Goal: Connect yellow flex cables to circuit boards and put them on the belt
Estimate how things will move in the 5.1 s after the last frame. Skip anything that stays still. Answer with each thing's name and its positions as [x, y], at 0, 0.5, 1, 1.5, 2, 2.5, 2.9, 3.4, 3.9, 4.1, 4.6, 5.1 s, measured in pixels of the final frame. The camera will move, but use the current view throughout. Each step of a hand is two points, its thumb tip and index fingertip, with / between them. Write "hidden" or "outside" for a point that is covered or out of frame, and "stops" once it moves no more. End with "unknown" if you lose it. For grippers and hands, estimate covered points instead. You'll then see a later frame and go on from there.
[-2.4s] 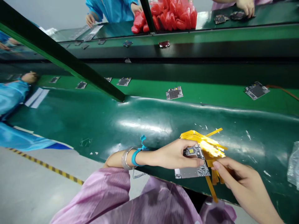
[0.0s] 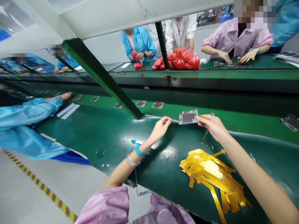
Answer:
small circuit board: [188, 117] [264, 120] stops
small circuit board: [158, 105] [158, 105] [165, 106] [178, 116] [201, 166] [200, 169] [200, 171] [201, 171] [201, 173] stops
yellow flex cable: [206, 131] [206, 118] stops
yellow flex cable: hidden hidden [185, 161] [194, 144] [216, 157] [216, 161] [214, 162] [215, 163] [216, 167] [217, 168] [218, 169] [219, 171]
left hand: [171, 119]/[172, 122] [162, 110]/[163, 101] [165, 111]/[164, 102] [182, 119]/[177, 117] [207, 173]/[199, 167] [213, 169]/[211, 164] [211, 174]/[209, 169] [212, 175]/[208, 171] [213, 180]/[210, 174] [212, 181]/[209, 175] [211, 180]/[206, 175] [213, 183]/[209, 177]
right hand: [200, 115]/[196, 119] [205, 150]/[202, 152] [183, 163]/[185, 165] [195, 151]/[193, 153] [217, 168]/[214, 168] [219, 175]/[218, 183] [218, 177]/[216, 184] [219, 178]/[217, 185] [218, 181]/[215, 189] [218, 182]/[216, 191] [217, 181]/[215, 188] [218, 183]/[217, 192]

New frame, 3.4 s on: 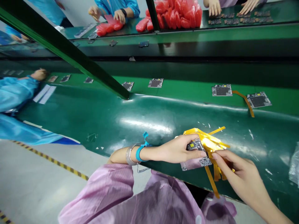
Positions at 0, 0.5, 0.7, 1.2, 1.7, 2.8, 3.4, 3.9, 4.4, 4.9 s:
small circuit board: [196, 156] [196, 158] [196, 159] [197, 160] [196, 161] [216, 116] [281, 88] stops
small circuit board: [128, 86] [128, 86] [128, 86] [128, 86] [128, 86] [128, 86] [157, 89] [161, 87] [189, 132] [203, 145]
yellow flex cable: [215, 154] [216, 158] [217, 159] [219, 159] [219, 162] [262, 119] [255, 89] stops
yellow flex cable: hidden hidden hidden hidden hidden hidden hidden [180, 138] [216, 131] [222, 144]
left hand: [208, 155]/[204, 151] [209, 160]/[205, 154] [207, 161]/[204, 154] [206, 159]/[201, 154] [208, 162]/[204, 156] [183, 100]/[182, 102] [159, 94]/[157, 85] [164, 90]/[162, 85] [196, 130]/[189, 124] [209, 146]/[201, 139]
right hand: [214, 157]/[211, 162] [213, 160]/[209, 165] [213, 160]/[210, 166] [213, 159]/[209, 164] [213, 161]/[211, 168] [222, 118]/[220, 118] [215, 119]/[213, 120] [178, 135]/[181, 140] [205, 132]/[207, 130] [219, 144]/[215, 143]

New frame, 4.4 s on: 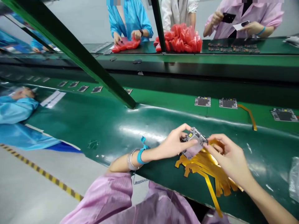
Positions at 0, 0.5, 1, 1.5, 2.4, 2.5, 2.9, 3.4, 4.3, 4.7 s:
small circuit board: [194, 142] [208, 156] [204, 164] [202, 166] [199, 162] [199, 159] [192, 100] [204, 103] stops
yellow flex cable: [216, 144] [223, 157] [220, 162] [219, 166] [221, 161] [225, 164] [210, 96] [258, 95] stops
left hand: [199, 141]/[191, 135] [210, 157]/[203, 150] [214, 163]/[209, 156] [213, 168]/[210, 160] [215, 159]/[208, 158] [211, 151]/[204, 153] [193, 92]/[190, 91] [163, 96]/[166, 93] [149, 100]/[151, 97] [148, 101]/[150, 97]
right hand: [207, 144]/[208, 142] [219, 156]/[216, 155] [221, 163]/[218, 170] [220, 169]/[217, 175] [223, 164]/[215, 169] [231, 160]/[221, 159] [224, 161]/[220, 154] [183, 164]/[177, 163] [218, 190]/[211, 180] [213, 192]/[206, 183]

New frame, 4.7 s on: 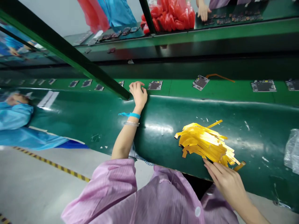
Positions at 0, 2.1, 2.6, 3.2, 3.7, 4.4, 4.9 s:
small circuit board: [121, 84] [139, 73] [192, 130] [190, 129] [190, 141] [188, 148] [188, 149]
yellow flex cable: [239, 167] [243, 167] [211, 146] [204, 153] [212, 154] [210, 162] [208, 163]
left hand: [142, 90]/[144, 86] [145, 78]/[142, 75] [201, 143]/[201, 140] [200, 138]/[202, 140] [203, 151]/[202, 149] [201, 155]/[201, 154] [200, 156]/[199, 155]
right hand: [211, 167]/[205, 160] [263, 155]/[253, 150] [206, 147]/[205, 146] [203, 149]/[201, 149] [212, 154]/[212, 164] [209, 160]/[211, 172] [206, 160]/[211, 175]

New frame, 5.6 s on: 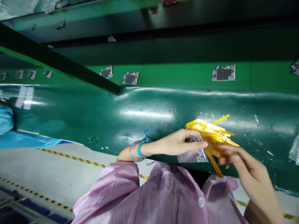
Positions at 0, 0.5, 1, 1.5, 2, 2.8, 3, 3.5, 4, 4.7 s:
small circuit board: [193, 150] [178, 72] [185, 66] stops
small circuit board: [106, 72] [106, 72] [106, 72] [120, 70] [124, 59] [210, 152] [213, 152] [212, 149] [206, 155] [202, 157]
yellow flex cable: [215, 151] [204, 69] [214, 59] stops
yellow flex cable: hidden hidden [183, 133] [199, 123] [234, 128] [233, 149] [237, 151] [241, 145] [224, 153] [221, 156]
left hand: [209, 146]/[200, 149] [184, 66]/[181, 66] [151, 67]/[154, 65] [129, 74]/[126, 64] [133, 70]/[131, 63] [214, 157]/[207, 153] [217, 158]/[210, 154] [213, 153]/[207, 142] [221, 157]/[218, 151] [213, 159]/[216, 151]
right hand: [230, 153]/[222, 149] [203, 150]/[199, 147] [188, 128]/[187, 132] [205, 128]/[202, 127] [231, 134]/[232, 130] [226, 150]/[229, 150] [230, 150]/[233, 150] [229, 151]/[230, 149] [226, 157]/[221, 163] [221, 160]/[220, 168]

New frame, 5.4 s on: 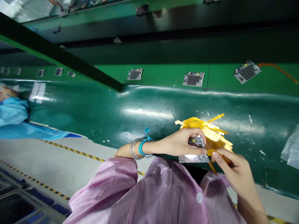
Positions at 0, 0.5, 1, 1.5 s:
small circuit board: [194, 151] [190, 142] [175, 65] [178, 67]
yellow flex cable: [216, 154] [217, 145] [200, 61] [200, 64]
left hand: [209, 154]/[206, 147] [205, 135]/[202, 136] [184, 53]/[184, 54] [147, 74]/[149, 65]
right hand: [212, 154]/[213, 164] [241, 148]/[226, 143] [213, 142]/[209, 140] [186, 120]/[184, 125]

